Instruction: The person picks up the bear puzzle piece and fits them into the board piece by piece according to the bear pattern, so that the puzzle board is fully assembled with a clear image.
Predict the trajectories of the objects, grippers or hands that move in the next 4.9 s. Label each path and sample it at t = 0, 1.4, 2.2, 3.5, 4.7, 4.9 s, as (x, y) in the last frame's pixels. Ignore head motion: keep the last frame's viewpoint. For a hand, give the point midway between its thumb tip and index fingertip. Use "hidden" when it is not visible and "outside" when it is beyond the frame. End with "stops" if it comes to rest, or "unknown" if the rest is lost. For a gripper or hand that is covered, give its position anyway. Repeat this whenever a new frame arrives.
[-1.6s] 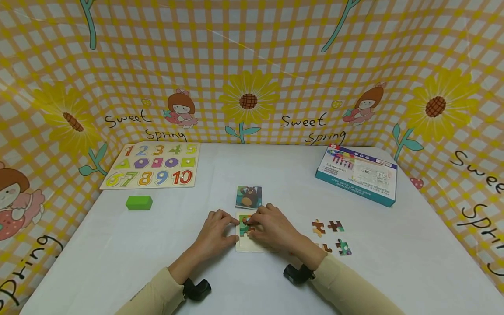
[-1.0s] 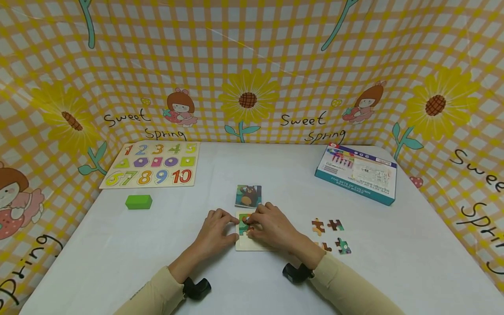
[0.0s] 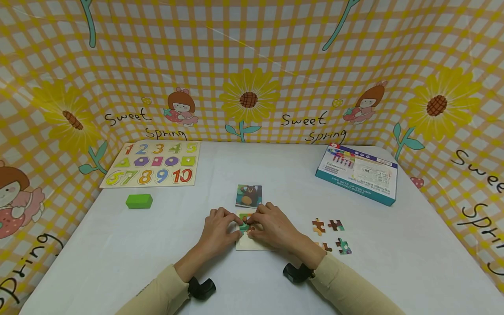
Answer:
right hand: (262, 228) (262, 228) (276, 224) (335, 226) stops

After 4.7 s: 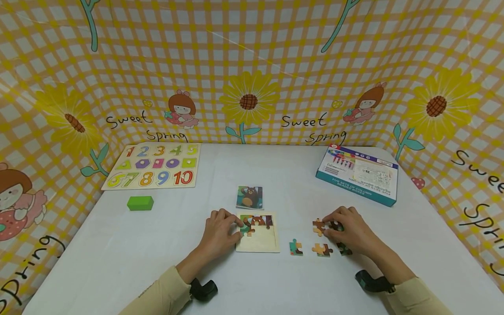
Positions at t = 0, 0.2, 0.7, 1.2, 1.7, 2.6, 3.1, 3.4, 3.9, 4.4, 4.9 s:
brown and tan bear chest puzzle piece: (319, 227) (318, 225) (315, 224) (284, 220) (258, 226) (255, 229) stops
left hand: (256, 230) (255, 230) (255, 230) (255, 229) (256, 230) (255, 229) (257, 229) (263, 229) stops
right hand: (335, 226) (335, 225) (330, 221) (300, 219) (275, 225) (273, 228) stops

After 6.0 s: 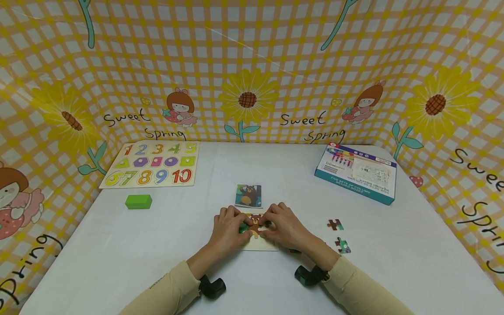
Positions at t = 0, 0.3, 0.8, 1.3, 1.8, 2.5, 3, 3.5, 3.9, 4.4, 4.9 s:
dark brown and teal puzzle piece: (335, 224) (335, 224) (335, 224) (335, 224) (335, 224) (335, 224) (334, 221) (331, 218) (307, 219) (273, 227) (267, 227)
right hand: (273, 229) (274, 228) (309, 223) (346, 224) (350, 224) (351, 223) (350, 221) (347, 218) (324, 220) (293, 226) (284, 228)

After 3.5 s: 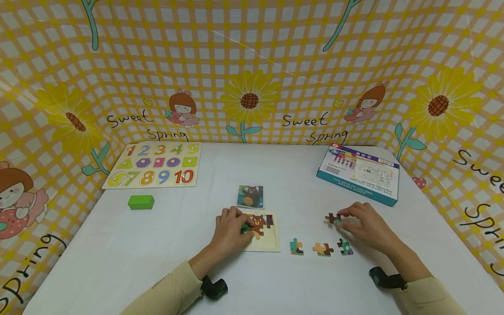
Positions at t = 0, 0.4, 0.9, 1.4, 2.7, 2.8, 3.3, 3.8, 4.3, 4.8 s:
dark brown and teal puzzle piece: (333, 219) (309, 220) (275, 227) (269, 228) stops
left hand: (266, 228) (266, 228) (267, 228) (266, 228) (270, 228) (272, 228) (277, 228) (277, 228) (277, 229) (272, 227)
right hand: (349, 220) (326, 221) (295, 227) (286, 229) stops

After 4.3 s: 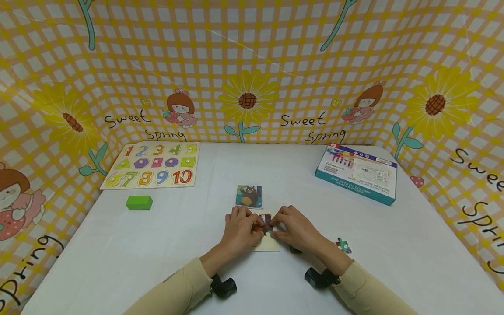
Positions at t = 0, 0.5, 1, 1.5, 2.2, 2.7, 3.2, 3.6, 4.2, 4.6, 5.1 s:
teal and tan corner puzzle piece: (295, 250) (295, 250) (295, 250) (295, 250) (295, 250) (295, 250) (295, 247) (296, 247) (296, 245) (286, 244) (261, 242)
left hand: (276, 228) (271, 227) (251, 233) (252, 238) stops
right hand: (284, 230) (284, 229) (284, 229) (284, 230) (288, 229) (307, 243) (312, 248) (312, 249) (313, 247) (304, 243) (279, 240)

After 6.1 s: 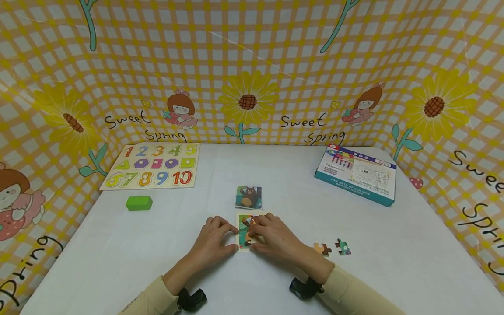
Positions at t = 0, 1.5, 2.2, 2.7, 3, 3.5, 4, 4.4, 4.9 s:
right hand: (264, 241) (264, 241) (265, 241) (285, 235) (312, 239) (334, 248) stops

